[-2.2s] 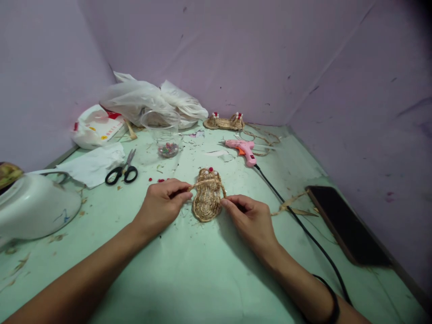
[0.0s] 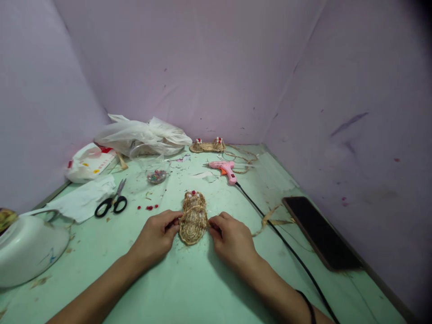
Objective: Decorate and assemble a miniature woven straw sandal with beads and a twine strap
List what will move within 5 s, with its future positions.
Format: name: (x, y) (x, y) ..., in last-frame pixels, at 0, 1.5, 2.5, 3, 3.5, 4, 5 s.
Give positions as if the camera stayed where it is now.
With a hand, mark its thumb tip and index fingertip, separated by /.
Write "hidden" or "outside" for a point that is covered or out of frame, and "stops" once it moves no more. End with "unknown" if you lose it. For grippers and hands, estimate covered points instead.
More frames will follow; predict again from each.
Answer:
braided straw twine: (256, 234) (254, 232) (253, 232) (255, 231) (254, 237) (259, 247) (257, 247)
left hand: (179, 224)/(188, 218) (177, 226)/(186, 218) (177, 226)/(187, 218) (178, 226)/(187, 218) (178, 226)/(187, 219) (178, 224)/(185, 220) (177, 230)/(184, 228)
right hand: (214, 228)/(208, 229) (211, 225)/(210, 225) (210, 226)/(209, 227) (213, 230)/(210, 231) (207, 228)/(206, 219) (210, 228)/(205, 223) (210, 232)/(207, 233)

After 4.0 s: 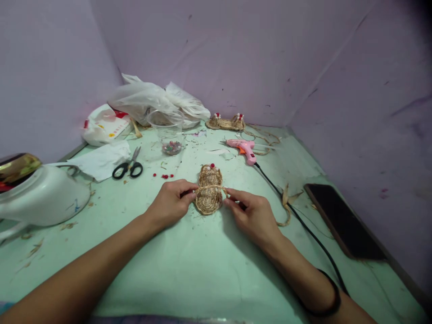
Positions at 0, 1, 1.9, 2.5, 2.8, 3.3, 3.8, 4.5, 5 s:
left hand: (194, 194)/(201, 192) (192, 199)/(199, 199) (191, 200)/(197, 201) (191, 200)/(198, 201) (192, 199)/(197, 201) (193, 199)/(198, 199) (190, 201)/(194, 203) (192, 203)/(194, 204) (194, 201)/(196, 203)
right hand: (227, 202)/(221, 196) (226, 206)/(223, 207) (224, 205)/(223, 207) (224, 205)/(221, 206) (225, 206)/(221, 204) (226, 205)/(222, 208) stops

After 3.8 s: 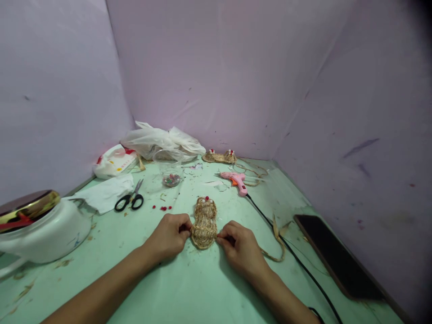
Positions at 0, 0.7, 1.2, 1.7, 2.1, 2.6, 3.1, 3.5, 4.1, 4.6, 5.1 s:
right hand: (223, 239)/(219, 244) (222, 239)/(219, 242) (221, 239)/(219, 242) (221, 239)/(219, 242) (221, 239)/(219, 241) (221, 238)/(218, 241) (221, 238)/(218, 240) (221, 239)/(218, 241) (222, 239)/(217, 238) (219, 234)/(217, 233) (217, 231)/(216, 231)

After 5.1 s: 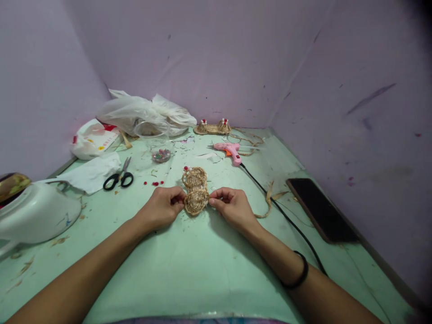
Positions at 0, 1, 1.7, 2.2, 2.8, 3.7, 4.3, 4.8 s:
braided straw twine: (260, 217) (258, 218) (225, 211) (243, 222) (245, 221) (245, 220) (254, 221) (213, 189)
left hand: (182, 205)/(185, 206) (183, 205)/(189, 204) (183, 207)/(190, 207) (180, 206)/(190, 204) (184, 206)/(190, 205) (181, 201)/(188, 198) (188, 208)/(186, 216) (196, 208)/(196, 213)
right hand: (209, 200)/(209, 200) (210, 201)/(211, 196) (210, 205)/(213, 190) (198, 213)/(198, 211) (195, 212)/(200, 212) (195, 212)/(202, 212) (207, 197)/(213, 188) (201, 199)/(208, 187)

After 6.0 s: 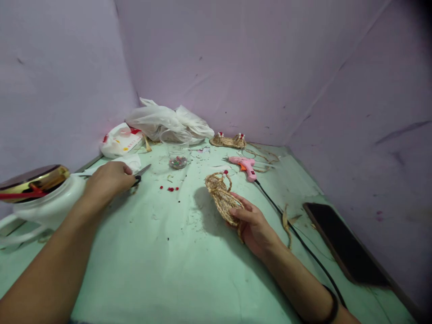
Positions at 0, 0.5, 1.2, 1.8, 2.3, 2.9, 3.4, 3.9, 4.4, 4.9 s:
miniature woven straw sandal: (223, 200) (226, 199) (227, 191) (197, 186) (200, 192) (194, 187) stops
braided straw twine: (240, 234) (240, 235) (231, 245) (241, 240) (219, 258) stops
black-handled scissors: (137, 176) (139, 176) (165, 175) stops
pink hot glue gun: (244, 166) (244, 166) (244, 166) (244, 166) (245, 162) (253, 185) (250, 207) (247, 208) (247, 209) (246, 193)
left hand: (136, 179)/(129, 177) (138, 180)/(130, 180) (214, 191)/(214, 193) (196, 178)/(196, 178) (196, 181)/(202, 181) (197, 185)/(202, 176) stops
right hand: (229, 211)/(229, 194) (229, 208)/(231, 193) (237, 202)/(228, 192) (231, 191)/(232, 198) (247, 171)/(251, 172) (263, 198)/(247, 200) (259, 229)/(244, 215) (257, 229)/(243, 220) (256, 228)/(247, 225) unknown

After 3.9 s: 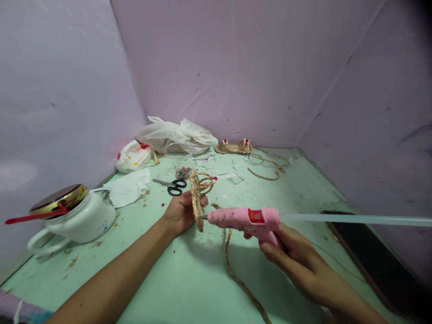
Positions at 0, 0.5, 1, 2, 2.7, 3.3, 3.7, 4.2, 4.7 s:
braided straw twine: (231, 273) (231, 273) (231, 273) (237, 278) (259, 266) (252, 268) (249, 268) (248, 272) (250, 273)
pink hot glue gun: (250, 221) (249, 222) (249, 205) (248, 180) stops
left hand: (199, 198)/(206, 189) (200, 199)/(207, 188) (199, 198)/(206, 188) (199, 202)/(201, 194) (199, 197)/(203, 193) (200, 197)/(203, 195) stops

